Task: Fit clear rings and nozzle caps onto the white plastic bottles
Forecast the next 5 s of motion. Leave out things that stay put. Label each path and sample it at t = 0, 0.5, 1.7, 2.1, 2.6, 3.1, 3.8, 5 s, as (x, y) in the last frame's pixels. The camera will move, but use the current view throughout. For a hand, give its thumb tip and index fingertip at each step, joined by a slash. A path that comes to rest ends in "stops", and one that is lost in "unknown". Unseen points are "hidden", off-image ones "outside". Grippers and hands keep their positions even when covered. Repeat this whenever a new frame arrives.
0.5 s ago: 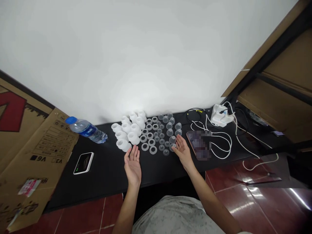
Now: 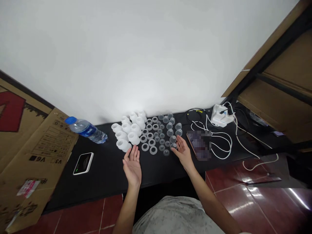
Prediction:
clear plastic ring: (154, 150) (154, 150) (156, 157) (158, 159) (159, 157) (160, 158) (160, 157) (152, 155)
clear nozzle tip: (166, 152) (166, 152) (159, 157) (159, 159) (160, 157) (159, 159) (157, 158) (152, 155)
left hand: (122, 158)/(131, 149) (121, 159)/(130, 150) (158, 162)/(157, 152) (160, 163)/(158, 154) (155, 159)/(158, 156) (155, 159)/(157, 160) (154, 158)/(155, 161) (153, 157)/(152, 150)
right hand: (172, 148)/(177, 136) (181, 148)/(187, 143) (162, 159)/(161, 151) (160, 163)/(159, 155) (161, 160)/(160, 151) (159, 162)/(159, 154) (159, 161)/(160, 153) (159, 160)/(157, 161)

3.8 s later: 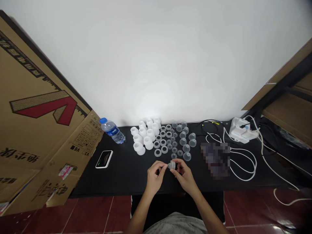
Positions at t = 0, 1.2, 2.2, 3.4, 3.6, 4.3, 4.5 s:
white plastic bottle: (139, 148) (139, 148) (139, 148) (139, 148) (139, 148) (139, 151) (154, 157)
clear plastic ring: (172, 165) (164, 162) (166, 162) (166, 161) (166, 163) (165, 167) (169, 164)
clear nozzle tip: (170, 166) (164, 161) (166, 162) (166, 161) (166, 162) (165, 167) (170, 164)
left hand: (166, 165)/(167, 168) (165, 164)/(164, 156) (158, 162)/(160, 158) (166, 164)/(167, 158) (163, 163)/(161, 156) (144, 153)/(138, 149) (153, 158)/(152, 153)
right hand: (171, 169)/(172, 161) (172, 168)/(169, 168) (177, 165)/(175, 166) (170, 162)/(167, 159) (151, 155)/(146, 152) (166, 169)/(162, 165) (169, 167)/(167, 162)

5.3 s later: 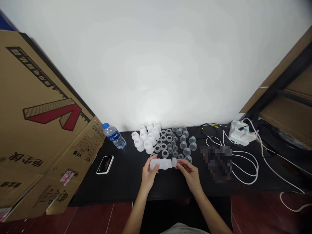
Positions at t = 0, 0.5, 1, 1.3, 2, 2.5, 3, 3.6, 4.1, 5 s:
white plastic bottle: (161, 164) (161, 165) (162, 166) (162, 166) (163, 167) (163, 168) (164, 170) (165, 172) (160, 166) (139, 159)
clear plastic ring: (174, 162) (173, 165) (173, 167) (173, 167) (173, 168) (174, 168) (175, 169) (175, 170) (168, 159) (138, 154)
clear nozzle tip: (177, 162) (177, 165) (176, 168) (176, 168) (177, 168) (177, 168) (178, 169) (179, 169) (171, 156) (137, 150)
left hand: (158, 163)/(157, 156) (160, 165)/(158, 157) (160, 166)/(159, 157) (160, 166)/(159, 157) (161, 167)/(160, 159) (162, 169)/(161, 161) (164, 172)/(163, 164) (165, 173)/(165, 167) (163, 172)/(157, 164) (144, 162)/(137, 157)
right hand: (179, 165)/(178, 161) (177, 165)/(177, 167) (179, 164)/(179, 175) (179, 164)/(181, 175) (178, 165)/(180, 175) (179, 165)/(180, 174) (174, 171)/(174, 164) (175, 170)/(174, 167) (200, 166)/(203, 161) (213, 168)/(222, 164)

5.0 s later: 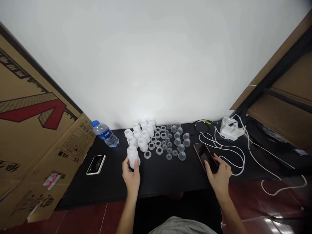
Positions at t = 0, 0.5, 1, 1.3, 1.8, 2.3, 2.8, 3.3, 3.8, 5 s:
white plastic bottle: (133, 157) (135, 160) (136, 159) (136, 159) (136, 159) (136, 159) (136, 160) (136, 159) (144, 163) (158, 169)
clear plastic ring: (132, 151) (130, 159) (131, 157) (130, 158) (130, 157) (130, 157) (130, 158) (131, 157) (145, 156) (168, 165)
clear nozzle tip: (131, 148) (125, 158) (126, 156) (126, 156) (126, 155) (126, 155) (126, 155) (127, 155) (145, 153) (172, 164)
clear dome cap: (182, 156) (182, 156) (182, 156) (182, 156) (182, 156) (182, 156) (182, 156) (182, 156) (182, 156) (173, 163)
left hand: (138, 159)/(131, 155) (142, 160)/(131, 157) (142, 159)/(131, 154) (142, 159)/(131, 154) (143, 159)/(131, 154) (143, 159)/(131, 154) (143, 159)/(131, 154) (143, 159)/(130, 155) (148, 165)/(141, 155) (160, 173)/(158, 164)
right hand: (206, 162)/(213, 158) (201, 167)/(208, 164) (202, 167)/(210, 170) (210, 169)/(216, 178) (209, 169)/(216, 178) (203, 169)/(210, 173) (208, 167)/(215, 175) (207, 167)/(215, 175) (209, 168)/(210, 166) (175, 167)/(175, 162)

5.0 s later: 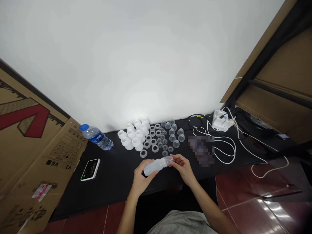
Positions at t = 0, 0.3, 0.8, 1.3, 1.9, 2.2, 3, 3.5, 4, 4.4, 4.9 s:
white plastic bottle: (154, 166) (155, 168) (148, 165) (141, 163) (138, 160) stops
clear plastic ring: (164, 162) (165, 164) (154, 157) (136, 161) (134, 158) stops
clear nozzle tip: (168, 160) (168, 163) (156, 155) (135, 159) (132, 157) stops
clear dome cap: (169, 159) (169, 162) (156, 155) (134, 160) (132, 157) stops
left hand: (156, 170)/(154, 162) (157, 170)/(156, 162) (150, 168)/(148, 159) (145, 165)/(129, 157) (144, 162)/(129, 155) (143, 162)/(129, 154) (142, 162)/(132, 156) stops
right hand: (170, 163)/(170, 157) (170, 165)/(172, 162) (181, 168)/(178, 162) (185, 170)/(183, 172) (204, 160)/(211, 153) (204, 160)/(210, 153) (198, 160)/(205, 148) (199, 160)/(204, 149) (198, 160)/(205, 148) (198, 160)/(207, 149) (199, 159)/(207, 150)

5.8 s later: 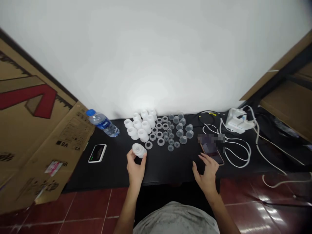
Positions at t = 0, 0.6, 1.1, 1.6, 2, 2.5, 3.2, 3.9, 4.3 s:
white plastic bottle: (139, 151) (134, 144) (130, 143) stops
clear plastic ring: (137, 149) (131, 142) (127, 141) stops
clear nozzle tip: (136, 148) (130, 141) (125, 140) (125, 140) stops
clear dome cap: (136, 148) (130, 141) (125, 140) (125, 140) stops
clear plastic ring: (149, 145) (149, 145) (149, 145) (149, 145) (149, 145) (153, 148) (163, 152) (166, 153) (167, 154)
clear nozzle tip: (171, 148) (171, 148) (171, 148) (171, 148) (171, 148) (170, 149) (169, 152) stops
left hand: (145, 154)/(135, 148) (140, 149)/(130, 142) (138, 148)/(122, 139) (136, 146)/(116, 137) (137, 152)/(124, 147) (153, 151)/(155, 149) (165, 155)/(161, 149) (168, 157)/(165, 150) (169, 159)/(166, 152)
right hand: (194, 161)/(199, 154) (184, 149)/(188, 145) (184, 149)/(186, 146) (184, 150)/(185, 148) (175, 154)/(174, 150) (171, 150)/(168, 149) (171, 153)/(170, 150) (169, 158)/(167, 148) (167, 162)/(168, 144)

